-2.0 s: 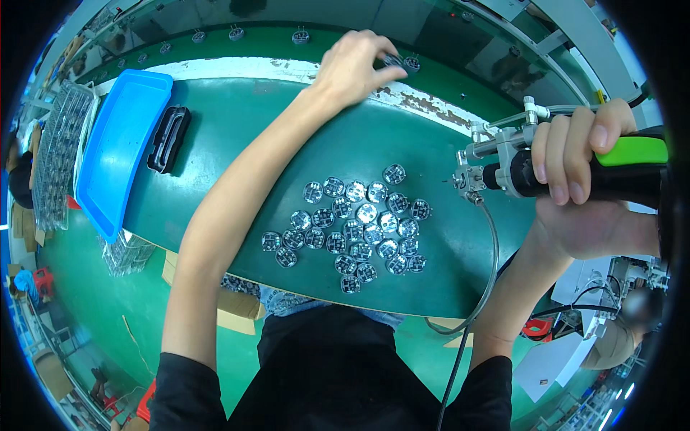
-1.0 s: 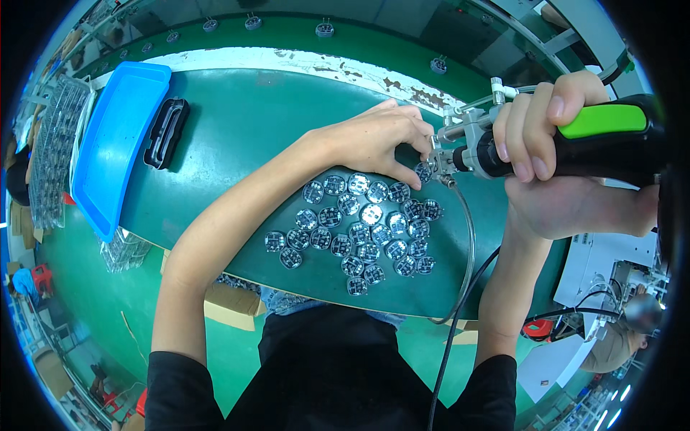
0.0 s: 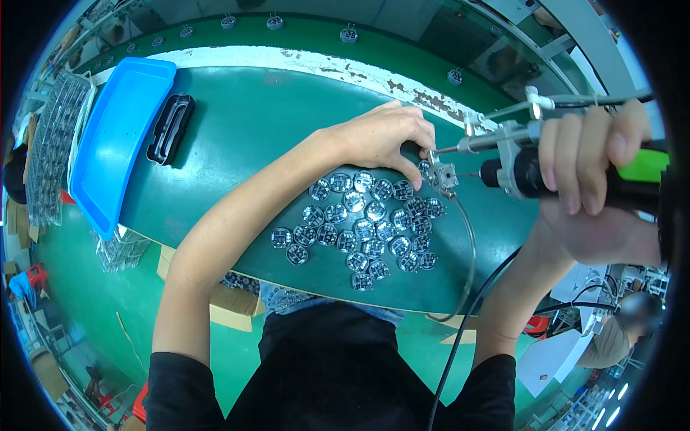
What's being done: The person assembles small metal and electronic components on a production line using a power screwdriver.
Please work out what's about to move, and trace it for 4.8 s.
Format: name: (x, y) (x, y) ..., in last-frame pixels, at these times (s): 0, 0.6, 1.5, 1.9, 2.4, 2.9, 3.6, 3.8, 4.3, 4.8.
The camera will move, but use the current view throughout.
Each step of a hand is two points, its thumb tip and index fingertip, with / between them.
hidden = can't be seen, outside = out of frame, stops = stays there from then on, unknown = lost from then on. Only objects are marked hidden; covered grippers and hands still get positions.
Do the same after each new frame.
black and green power screwdriver: (577, 176) (549, 165) (545, 162) (540, 159) (588, 186) (615, 266) (570, 175) (578, 167) (583, 153) (592, 158)
large bunch of round plug components: (337, 211) (337, 211) (337, 211) (337, 211) (337, 211) (334, 204) (301, 171) (272, 177) (172, 258) hidden
left hand: (415, 188)/(420, 161) (415, 188)/(424, 164) (417, 189)/(422, 163) (416, 189)/(421, 162) (417, 188)/(429, 164) (401, 268)/(418, 204) (357, 212)/(348, 180) (325, 210)/(309, 182) (179, 272)/(160, 262) (369, 187)/(358, 120)

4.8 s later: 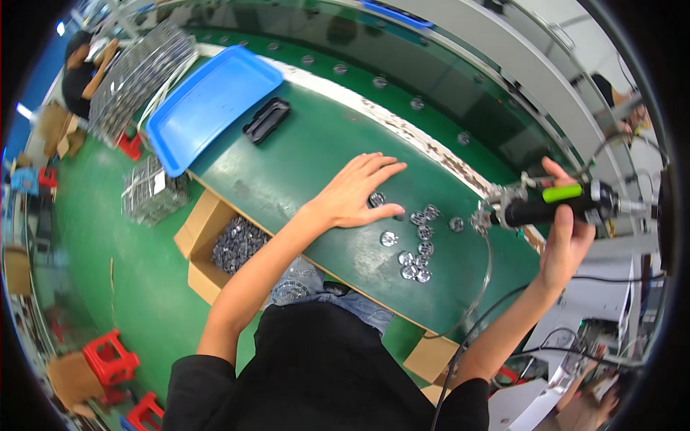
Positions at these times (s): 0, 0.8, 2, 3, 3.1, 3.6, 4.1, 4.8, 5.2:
black and green power screwdriver: (550, 205) (581, 210) (572, 212) (569, 210) (569, 212) (564, 207) (552, 189) (553, 215) (563, 195)
small bunch of round plug components: (418, 246) (445, 250) (431, 256) (250, 209) (219, 216) hidden hidden hidden hidden
pair of round plug components: hidden hidden hidden (438, 250) (438, 250) (381, 240) (324, 230) hidden hidden
left hand: (396, 211)/(402, 163) (436, 295)/(463, 247) (437, 288)/(452, 247) (264, 212)/(260, 198) (232, 214)/(223, 206) (437, 287)/(458, 250) (346, 236)/(328, 232) (261, 197)/(258, 183) (403, 108)/(397, 94)
right hand: (561, 205)/(555, 182) (577, 204)/(579, 186) (580, 210)/(575, 186) (585, 208)/(577, 183) (585, 211)/(578, 184) (575, 209)/(572, 178) (573, 180)/(561, 164) (578, 221)/(553, 201) (596, 208)/(560, 179)

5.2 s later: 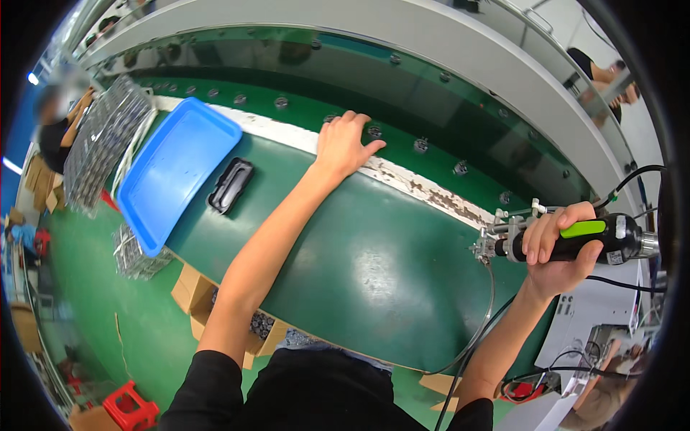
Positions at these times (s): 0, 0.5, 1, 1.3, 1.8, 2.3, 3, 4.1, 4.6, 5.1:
black and green power screwdriver: (566, 240) (553, 252) (518, 241) (513, 239) (515, 241) (511, 239) (494, 222) (525, 253) (519, 246) (516, 245)
small round plug component: (374, 131) (442, 237) (438, 248) stops
left hand: (376, 140)/(367, 124) (436, 242)/(436, 226) (428, 258)/(433, 243) (428, 258)/(430, 244) (429, 259)/(430, 245) (428, 258)/(430, 244) (428, 258)/(429, 243) (430, 259)/(439, 245) stops
right hand: (603, 254)/(563, 219) (619, 301)/(574, 224) (592, 302)/(538, 210) (588, 290)/(532, 206) (593, 289)/(534, 210) (593, 283)/(531, 206) (578, 213)/(510, 167) (603, 296)/(543, 226) (596, 288)/(535, 222) (591, 292)/(531, 223)

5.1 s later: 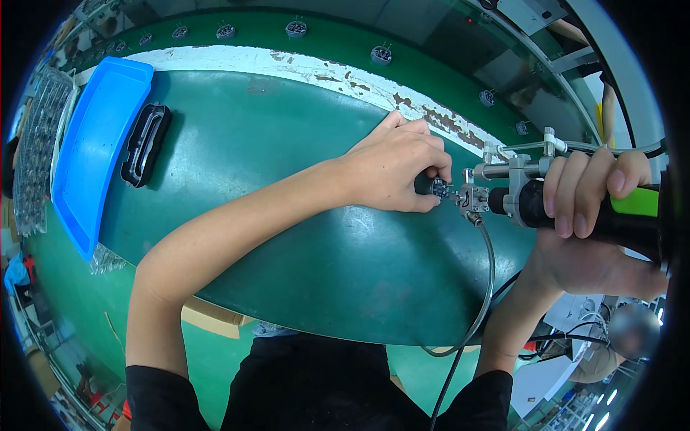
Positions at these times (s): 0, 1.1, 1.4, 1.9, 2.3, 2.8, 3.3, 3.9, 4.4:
black and green power screwdriver: (584, 208) (620, 243) (626, 246) (604, 237) (590, 213) (583, 204) (587, 189) (605, 249) (623, 265)
small round plug component: (440, 187) (425, 238) stops
small round plug component: (381, 54) (381, 54) (424, 73) (440, 202) (440, 202) (440, 201) (439, 202) (439, 249) (444, 243)
left hand: (427, 202)/(434, 183) (426, 82)/(406, 47) (427, 83)/(418, 64) (423, 217)/(434, 193) (422, 217)/(430, 192) (424, 218)/(424, 191) (425, 213)/(431, 187) (423, 220)/(438, 198) (432, 251)/(433, 231)

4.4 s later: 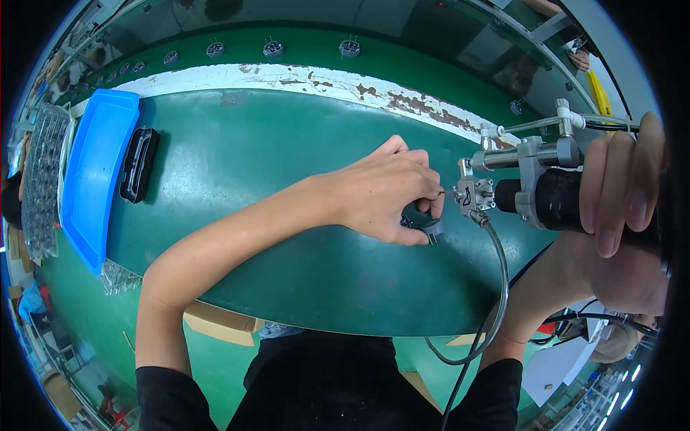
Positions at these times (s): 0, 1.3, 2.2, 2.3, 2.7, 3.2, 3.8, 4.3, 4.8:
black and green power screwdriver: (598, 201) (648, 207) (597, 177) (598, 189) (609, 143) (593, 173) (581, 163) (575, 168) (561, 162)
small round plug component: (431, 227) hidden (413, 182) (413, 182) (413, 182) (402, 175) stops
left hand: (419, 236)/(418, 217) (430, 171)/(426, 151) (97, 184)/(83, 171) (111, 159)/(98, 144) (386, 182)/(390, 142) (400, 196)/(401, 166) stops

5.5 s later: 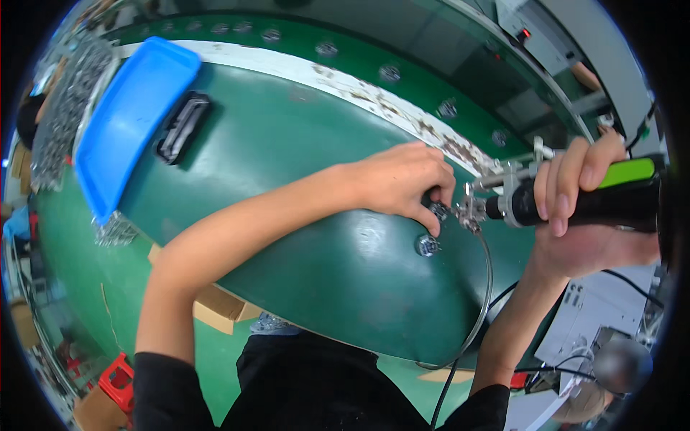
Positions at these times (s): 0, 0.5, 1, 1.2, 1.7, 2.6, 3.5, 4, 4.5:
black and green power screwdriver: (577, 198) (603, 204) (605, 198) (610, 214) (624, 232) (580, 205) (571, 175) (572, 173) (594, 223)
small round plug component: (439, 211) (394, 219) stops
small round plug component: hidden hidden hidden (369, 85) (438, 168) (435, 202) stops
left hand: (431, 232)/(436, 204) (392, 237)/(409, 204) (337, 114)/(336, 107) (386, 96)/(378, 81) (434, 181)/(443, 163) (419, 212)/(427, 197) (420, 214)/(424, 196) (421, 215)/(421, 193) (424, 217)/(432, 194)

